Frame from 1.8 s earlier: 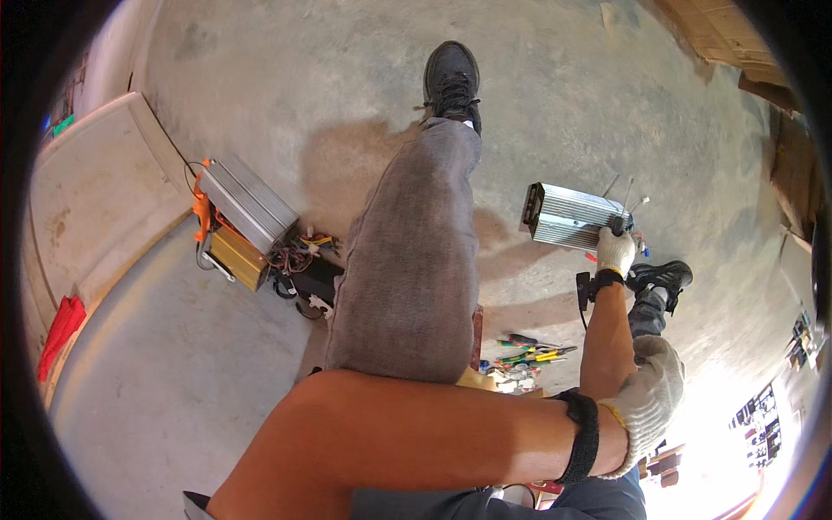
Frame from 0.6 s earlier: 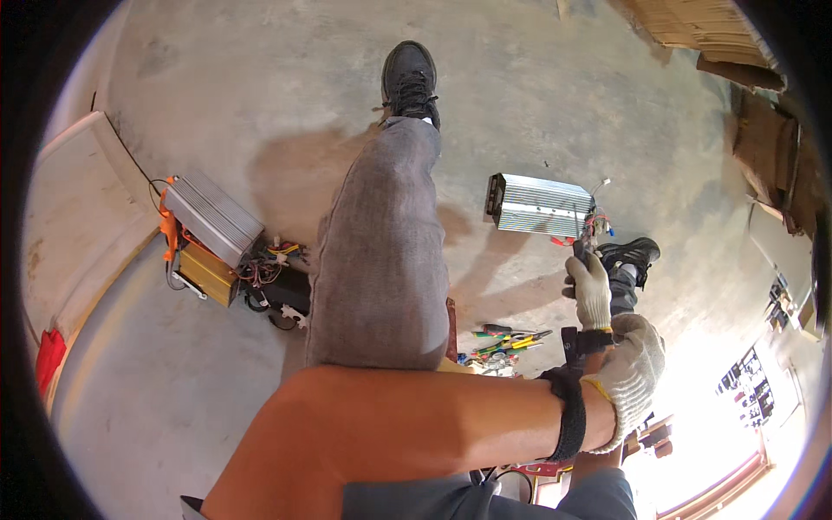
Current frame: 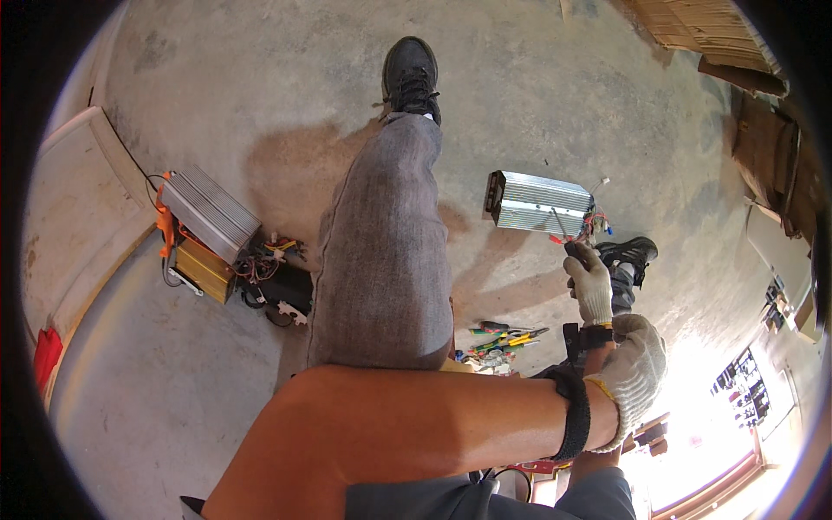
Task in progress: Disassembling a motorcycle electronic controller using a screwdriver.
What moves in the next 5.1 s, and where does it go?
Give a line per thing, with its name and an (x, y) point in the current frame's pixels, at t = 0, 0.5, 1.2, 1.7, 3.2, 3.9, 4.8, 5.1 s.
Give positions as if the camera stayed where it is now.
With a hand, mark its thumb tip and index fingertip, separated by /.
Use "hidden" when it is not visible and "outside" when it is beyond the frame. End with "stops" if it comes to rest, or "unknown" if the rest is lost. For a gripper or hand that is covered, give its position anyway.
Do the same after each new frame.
left hand: (621, 348)/(622, 329) (623, 353)/(625, 333) (630, 377)/(628, 367) (633, 366)/(634, 348) (609, 374)/(641, 349) (594, 368)/(623, 339) (621, 359)/(624, 345) (609, 369)/(625, 351)
right hand: (569, 260)/(573, 245) (569, 259)/(573, 245) (569, 245)/(567, 242) (570, 243)/(580, 237) (589, 239)/(594, 241) (577, 247)/(585, 229) (581, 245)/(584, 234) (593, 237)/(598, 235)

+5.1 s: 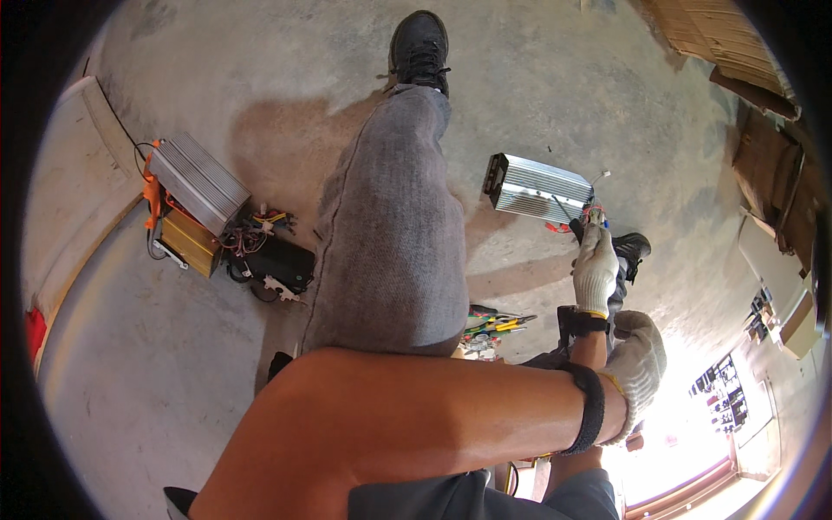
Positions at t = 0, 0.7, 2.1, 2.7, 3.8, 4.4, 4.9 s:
black and red handled screwdriver: (572, 221) (561, 224) (565, 226) (555, 223) (563, 226) (563, 222) (566, 218)
left hand: (596, 360)/(612, 342) (603, 353)/(623, 337) (591, 346)/(611, 331) (587, 337)/(612, 324) (601, 349)/(621, 337) (605, 357)/(622, 342) (598, 348)/(625, 339)
right hand: (585, 227)/(589, 225) (563, 237)/(574, 232) (567, 243)/(580, 231) (556, 234)/(570, 232) (580, 230)/(573, 237) (588, 229)/(594, 231) (585, 222)/(591, 218)

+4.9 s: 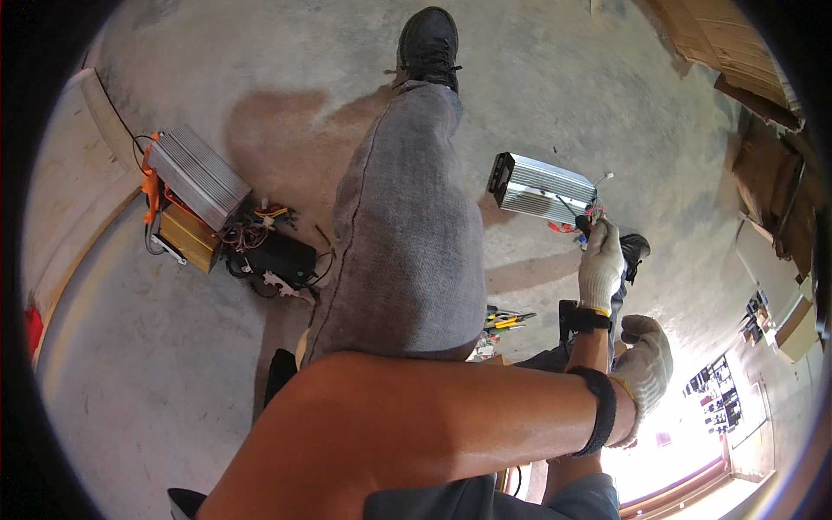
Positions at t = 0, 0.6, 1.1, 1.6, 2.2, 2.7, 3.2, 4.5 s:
left hand: (605, 349)/(631, 341) (606, 352)/(638, 342) (601, 351)/(631, 342) (603, 349)/(633, 339) (608, 355)/(633, 339) (606, 357)/(628, 341) (612, 366)/(628, 347) (613, 358)/(634, 346)
right hand: (597, 225)/(602, 221) (582, 241)/(590, 227) (587, 233)/(596, 229) (592, 235)/(600, 228) (585, 233)/(601, 227) (594, 234)/(602, 229) stops

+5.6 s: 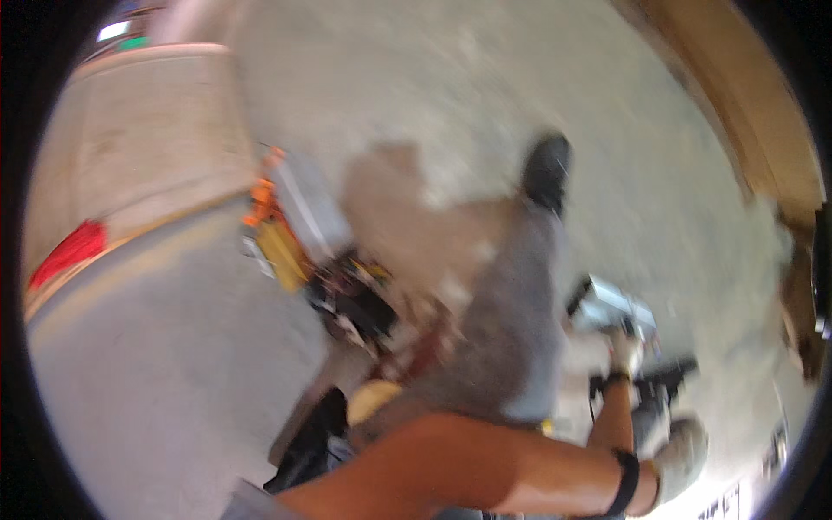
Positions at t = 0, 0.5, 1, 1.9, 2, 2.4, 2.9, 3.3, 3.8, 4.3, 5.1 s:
black and red handled screwdriver: (628, 322) (614, 315) (600, 308) (617, 320) (619, 319) (615, 320) (624, 317) (627, 322) (637, 316) (644, 329) (609, 355)
right hand: (604, 326)/(610, 325) (620, 323)/(622, 331) (608, 325)/(613, 327) (609, 323)/(613, 332) (608, 323)/(613, 332) (606, 324)/(609, 333) (616, 320)/(618, 330) (617, 324)/(618, 333) (625, 316)/(627, 321) (630, 326)/(629, 330) (605, 373)/(613, 366)

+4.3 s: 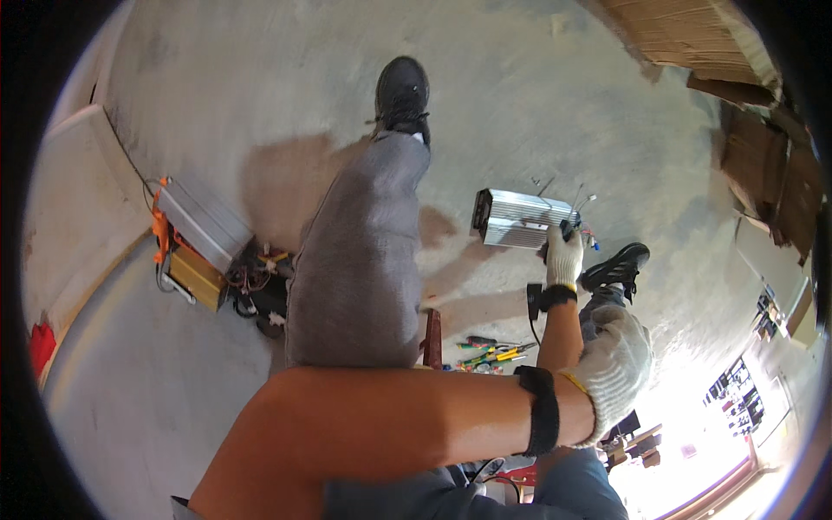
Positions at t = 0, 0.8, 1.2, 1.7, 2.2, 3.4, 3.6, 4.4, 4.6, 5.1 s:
black and red handled screwdriver: (568, 222) (538, 261) (539, 259) (540, 254) (538, 253) (538, 250) (540, 250) (518, 243) (544, 246) (537, 247)
left hand: (600, 360)/(602, 341) (555, 328)/(564, 312) (568, 335)/(573, 319) (590, 350)/(584, 335) (589, 346)/(589, 336) (581, 339)/(585, 334) (595, 339)/(598, 332) (590, 327)/(591, 316) (587, 319)/(587, 311) (596, 327)/(588, 314)
right hand: (550, 223)/(553, 229) (540, 281)/(548, 271) (538, 282)/(547, 268) (540, 271)/(548, 259) (538, 267)/(547, 254) (545, 251)/(540, 256) (538, 258)/(542, 264) (539, 257)/(546, 251) (550, 255)/(554, 253) (539, 260)/(545, 261)

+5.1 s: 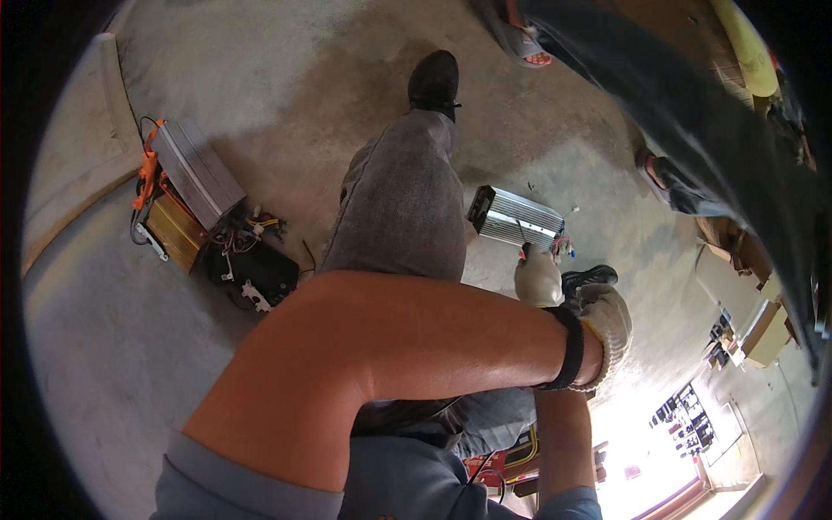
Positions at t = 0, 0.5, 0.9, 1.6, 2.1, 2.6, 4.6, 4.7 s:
left hand: (592, 306)/(587, 293) (580, 313)/(573, 309) (584, 322)/(577, 319) (580, 307)/(574, 300) (559, 300)/(554, 279) (549, 334)/(568, 316) (566, 304)/(563, 302) (566, 302)/(563, 301)
right hand: (528, 256)/(532, 258) (545, 248)/(536, 252) (562, 243)/(548, 246) (552, 255)/(541, 258) (545, 248)/(546, 244) (510, 256)/(517, 251) (539, 255)/(547, 242) (544, 253)/(554, 242)

